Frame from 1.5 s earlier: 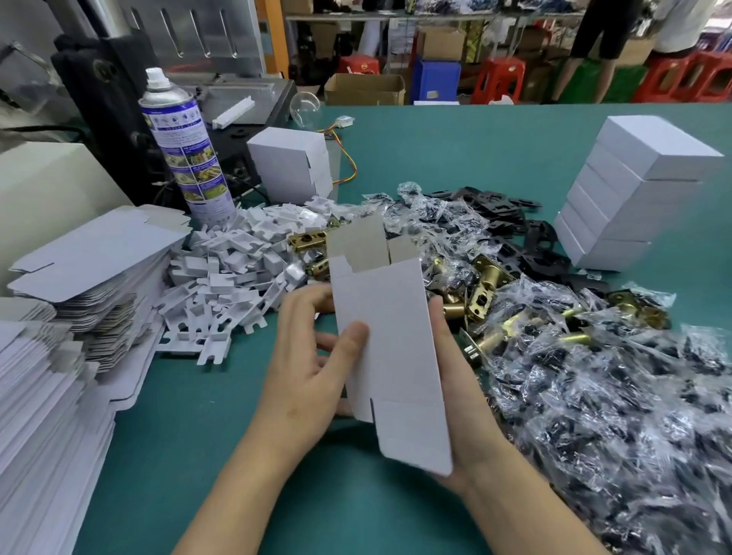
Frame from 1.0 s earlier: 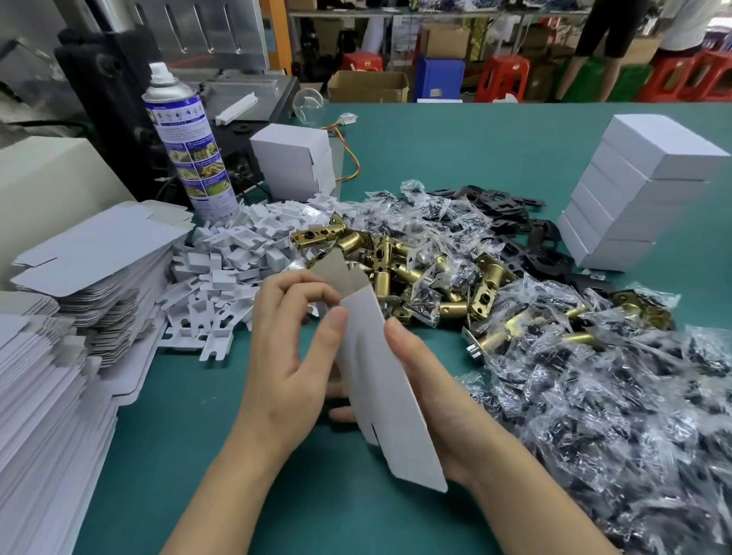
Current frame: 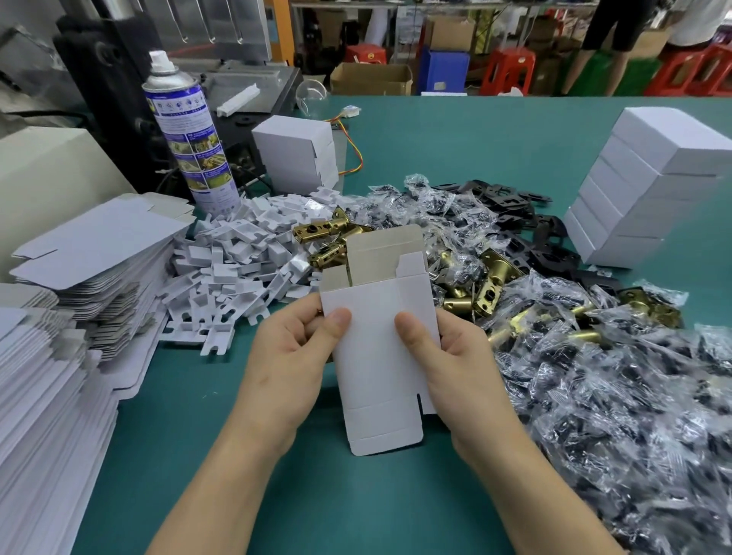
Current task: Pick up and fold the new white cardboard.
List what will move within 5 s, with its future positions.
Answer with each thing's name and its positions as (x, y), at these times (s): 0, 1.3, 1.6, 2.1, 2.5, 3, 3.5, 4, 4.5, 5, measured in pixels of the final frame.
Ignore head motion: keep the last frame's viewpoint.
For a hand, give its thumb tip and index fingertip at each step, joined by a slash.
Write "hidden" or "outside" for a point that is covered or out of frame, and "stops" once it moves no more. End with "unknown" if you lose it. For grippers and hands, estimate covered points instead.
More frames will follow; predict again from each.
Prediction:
white cardboard box: (380, 349) (382, 391) (379, 408) (370, 413) (368, 403) (370, 413) (372, 424) (374, 429) (359, 414) (371, 397)
left hand: (344, 306)/(363, 288) (364, 313)/(370, 319) (364, 315)/(374, 327) (367, 318)/(380, 320) (359, 314)/(343, 287) (370, 323)/(378, 306) (382, 334)/(386, 310) (385, 337)/(380, 307) (358, 317)/(357, 309) (349, 310)/(358, 305)
right hand: (403, 314)/(383, 317) (411, 303)/(406, 338) (422, 307)/(414, 291) (413, 321)/(387, 309) (408, 305)/(384, 307) (416, 321)/(391, 310) (399, 316)/(394, 323) (396, 326)/(391, 329) (391, 330)/(368, 309) (390, 324)/(387, 316)

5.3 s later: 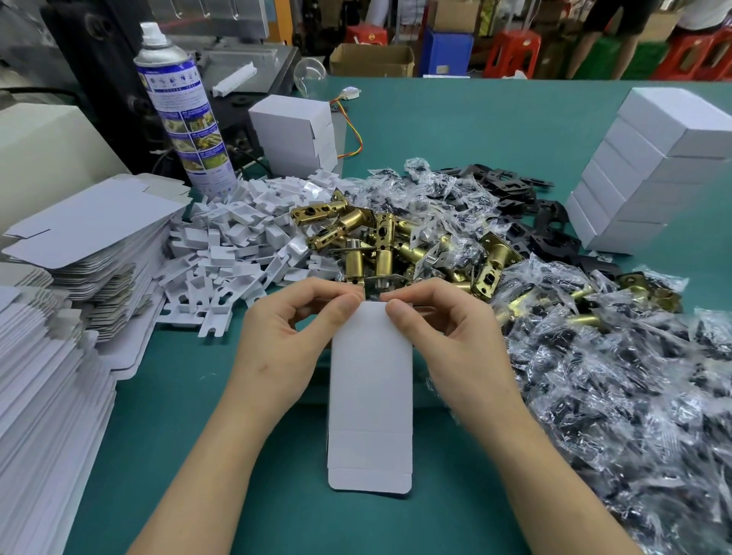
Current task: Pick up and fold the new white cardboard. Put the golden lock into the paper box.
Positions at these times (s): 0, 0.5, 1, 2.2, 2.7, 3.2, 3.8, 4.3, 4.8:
white cardboard box: (371, 383) (344, 355) (365, 325) (340, 364) (345, 339) (362, 334) (368, 328) stops
golden lock latch: (353, 262) (353, 262) (353, 262) (353, 262) (400, 234) (471, 191) (384, 286) (370, 307) (370, 307)
left hand: (350, 294)/(359, 292) (322, 286)/(333, 305) (315, 271)/(349, 290) (332, 388)/(346, 361) (336, 369)/(349, 335) (355, 361)/(367, 325) (368, 352)/(373, 317) (364, 356)/(370, 328) (267, 261)/(302, 277)
right hand: (390, 304)/(386, 305) (375, 337)/(360, 280) (366, 358)/(361, 310) (371, 341)/(356, 320) (387, 290)/(373, 276) (521, 193)/(515, 178) (402, 279)/(395, 249) (415, 274)/(411, 258) (358, 339)/(377, 295)

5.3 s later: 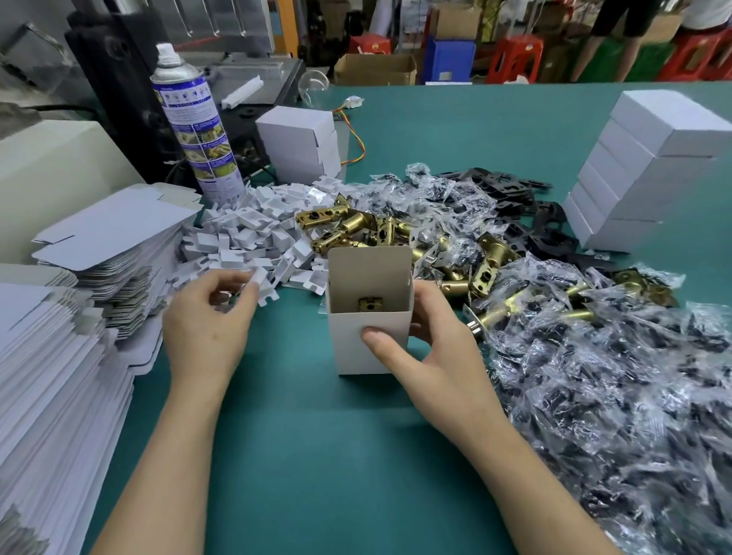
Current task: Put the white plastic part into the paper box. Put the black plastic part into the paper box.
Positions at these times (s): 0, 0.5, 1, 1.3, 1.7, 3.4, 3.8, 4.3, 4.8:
white plastic part: (238, 293) (291, 256) (301, 215) (346, 279) (346, 295) hidden hidden hidden hidden
left hand: (253, 280)/(252, 280) (255, 244)/(276, 230) (294, 230)/(285, 195) (373, 277)/(347, 276) (373, 281)/(331, 289) (378, 275)/(360, 277) (395, 331)/(375, 291) (389, 352)/(374, 312) (393, 356)/(382, 310)
right hand: (367, 334)/(381, 297) (370, 332)/(382, 294) (371, 329)/(384, 290) (370, 329)/(386, 288) (369, 329)/(388, 284) (373, 331)/(387, 284) (415, 321)/(400, 273) (491, 241)/(476, 232) (537, 240)/(513, 245)

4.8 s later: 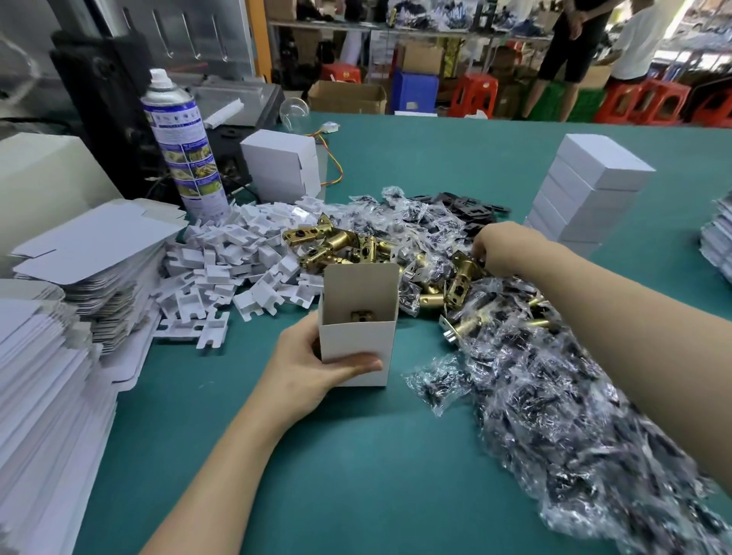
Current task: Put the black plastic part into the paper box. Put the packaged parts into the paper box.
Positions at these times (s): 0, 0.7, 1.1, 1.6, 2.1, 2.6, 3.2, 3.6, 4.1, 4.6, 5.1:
white cardboard box: (357, 333) (359, 333) (358, 338) (349, 341) (358, 333) (359, 336) (357, 338) (343, 342) (346, 337) (346, 332) (355, 327)
black plastic plate: hidden (475, 199) (356, 287) (339, 315) hidden hidden hidden hidden hidden hidden hidden
small clear bag of screws: (438, 382) (438, 382) (438, 382) (438, 382) (438, 382) (432, 385) (360, 293) (328, 314) hidden hidden hidden
left hand: (381, 362)/(370, 320) (383, 360)/(370, 318) (384, 364)/(370, 319) (381, 358)/(367, 322) (381, 359)/(368, 318) (381, 365)/(370, 316) (386, 361)/(371, 315) (382, 359)/(368, 330) (366, 364)/(364, 335) (354, 332)/(336, 293) (342, 311)/(336, 286)
right hand: (501, 258)/(480, 262) (495, 180)/(489, 185) (386, 272)/(381, 268) (361, 305)/(356, 303) (400, 276)/(397, 270) (418, 411)/(409, 362) (368, 303)/(367, 279) (344, 311)/(326, 302) (350, 331)/(355, 338) (354, 306)/(351, 299) (384, 301)/(387, 284)

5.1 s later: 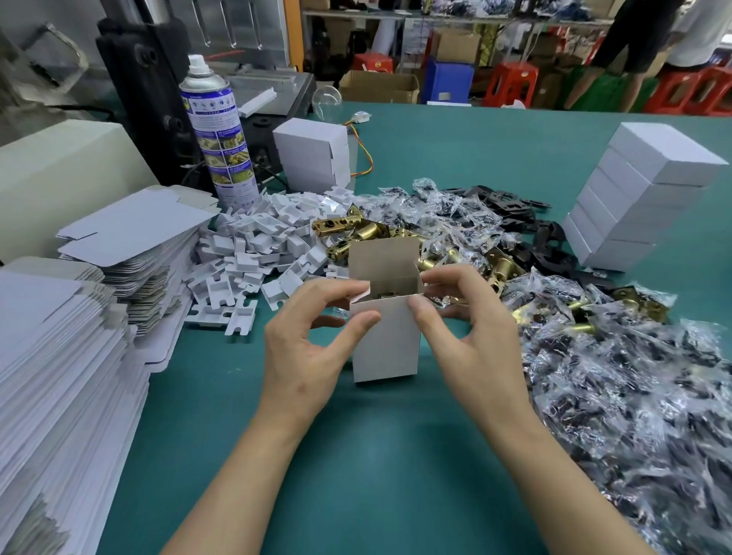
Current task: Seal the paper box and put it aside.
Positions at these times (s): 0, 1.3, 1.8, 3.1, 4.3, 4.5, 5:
white cardboard box: (385, 323) (391, 332) (393, 337) (389, 342) (361, 310) (357, 290) (343, 104)
left hand: (372, 306)/(367, 279) (358, 302)/(368, 271) (362, 319)/(373, 314) (378, 316)/(382, 306) (316, 283)/(316, 272) (286, 275)/(308, 265) (305, 280)/(334, 273)
right hand: (417, 297)/(420, 279) (421, 301)/(404, 303) (432, 314)/(417, 285) (414, 315)/(400, 297) (346, 372)/(395, 283) (360, 338)/(401, 270) (343, 108)/(383, 94)

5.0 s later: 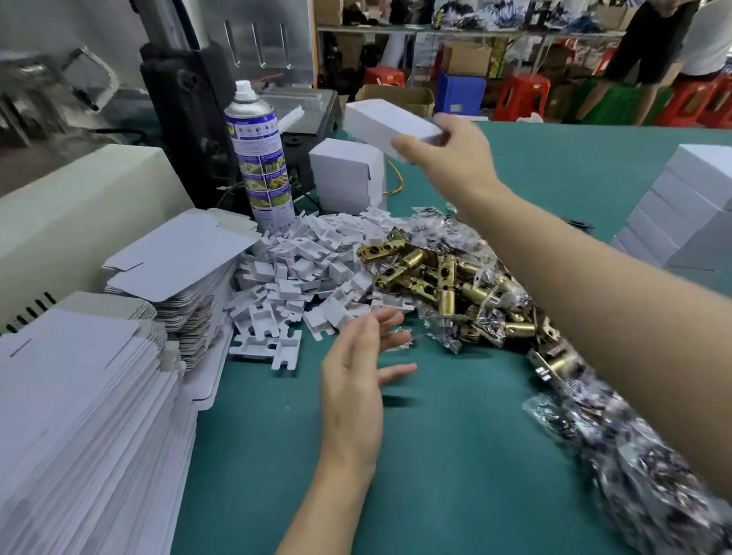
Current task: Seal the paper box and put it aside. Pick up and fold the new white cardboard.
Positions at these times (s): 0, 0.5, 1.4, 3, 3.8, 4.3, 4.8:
white cardboard box: (391, 128) (346, 139) stops
flat white cardboard blank: (181, 255) (181, 255) (181, 255) (239, 165) (450, 406) (448, 432) (452, 434)
left hand: (366, 317)/(393, 308) (389, 325)/(415, 324) (373, 336)/(386, 327) (340, 336)/(352, 321) (407, 340)/(407, 327) (400, 328)/(411, 360) (391, 323)/(394, 361)
right hand: (395, 134)/(431, 118) (347, 141)/(379, 111) (256, 238)/(254, 236) (306, 192)/(300, 176) (472, 357)/(464, 351) (479, 349)/(403, 372) (454, 370)/(401, 389)

